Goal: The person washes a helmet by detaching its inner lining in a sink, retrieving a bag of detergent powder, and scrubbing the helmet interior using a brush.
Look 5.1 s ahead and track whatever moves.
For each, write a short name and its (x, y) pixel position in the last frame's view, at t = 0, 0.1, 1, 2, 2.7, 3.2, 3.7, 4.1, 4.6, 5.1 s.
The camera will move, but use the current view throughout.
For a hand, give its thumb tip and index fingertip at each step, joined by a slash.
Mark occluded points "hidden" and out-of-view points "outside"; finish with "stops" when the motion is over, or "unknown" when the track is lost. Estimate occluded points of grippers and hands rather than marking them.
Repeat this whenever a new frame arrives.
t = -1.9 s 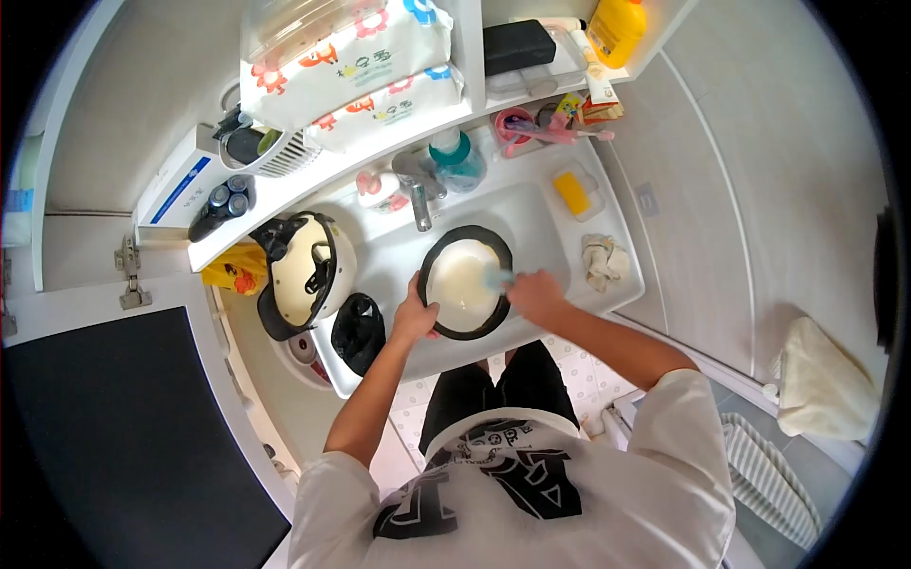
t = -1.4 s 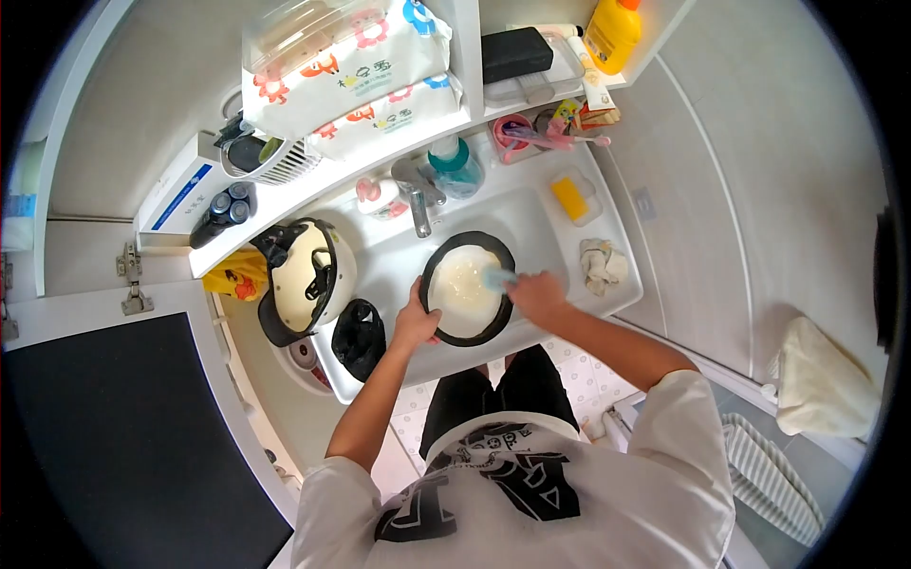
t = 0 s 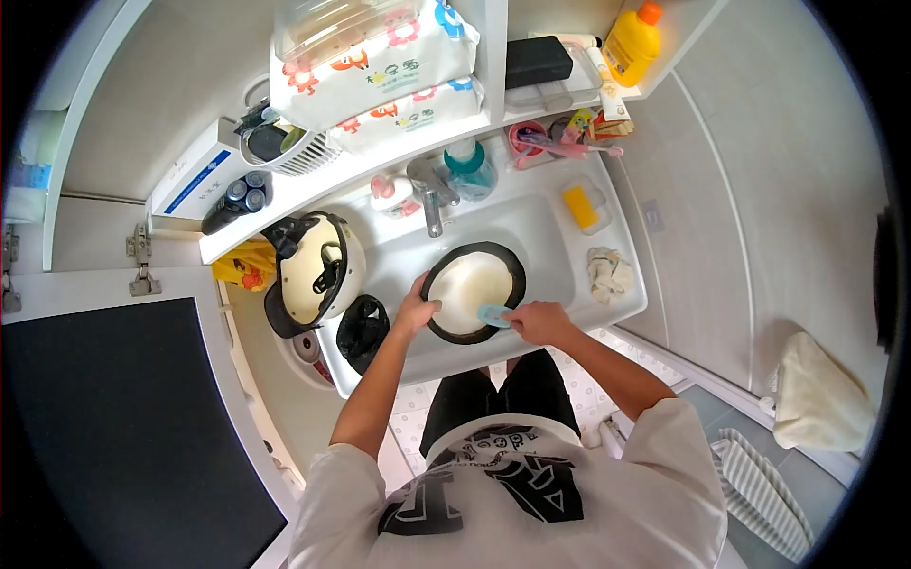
light blue scrub brush: (495, 316) (496, 316) (510, 289) (500, 286) (475, 270) (476, 272) (460, 283) (464, 320) (476, 309) (475, 311)
left hand: (438, 306)/(430, 273) (438, 308)/(428, 276) (434, 307)/(409, 275) (422, 304)/(405, 277) (426, 309)/(415, 288) (430, 314)/(422, 295) (430, 318)/(425, 294) (431, 313)/(416, 286) stops
right hand: (517, 325)/(507, 321) (517, 325)/(506, 320) (531, 304)/(529, 298) (527, 301)/(513, 294) (497, 286)/(483, 273) (502, 284)/(486, 274) (484, 291)/(467, 284) (483, 325)/(473, 318) (493, 315)/(494, 314) (492, 318)/(490, 315)

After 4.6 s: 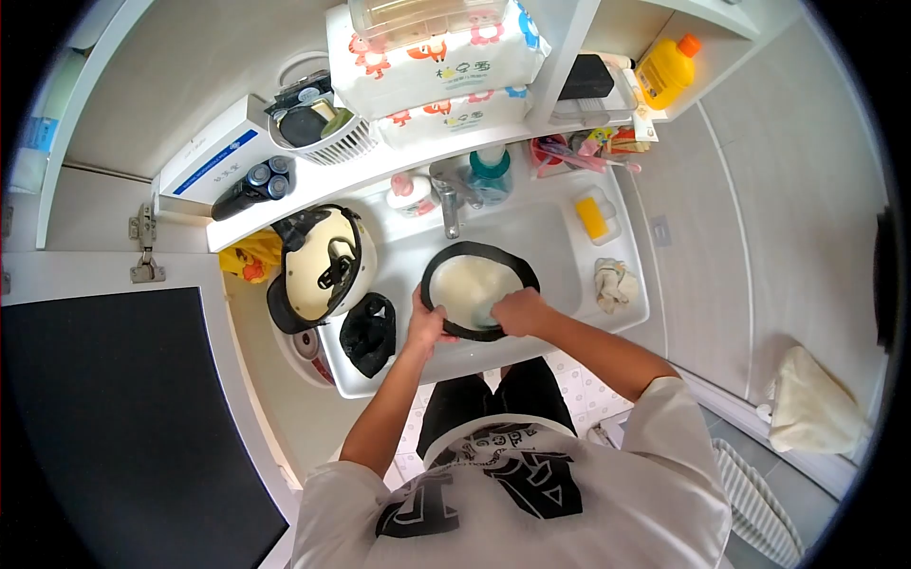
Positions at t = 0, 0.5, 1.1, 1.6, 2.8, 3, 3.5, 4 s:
white helmet liner with black rim: (478, 290) (476, 291) (494, 293) (502, 296) (470, 303) (470, 302) (471, 296) (469, 289)
light blue scrub brush: (487, 313) (485, 315) (452, 300) (435, 298) (530, 284) (529, 282) (532, 295) (530, 303)
left hand: (444, 310)/(426, 286) (443, 314)/(423, 289) (456, 323)/(441, 300) (459, 322)/(440, 297) (434, 323)/(426, 319) (433, 316)/(414, 307) (461, 327)/(444, 317) (466, 338)/(449, 319)
right hand: (504, 319)/(505, 318) (503, 322)/(500, 319) (476, 318)/(462, 301) (461, 321)/(445, 302) (534, 300)/(532, 279) (535, 299)/(534, 280) (537, 306)/(534, 293) (536, 315)/(533, 300)

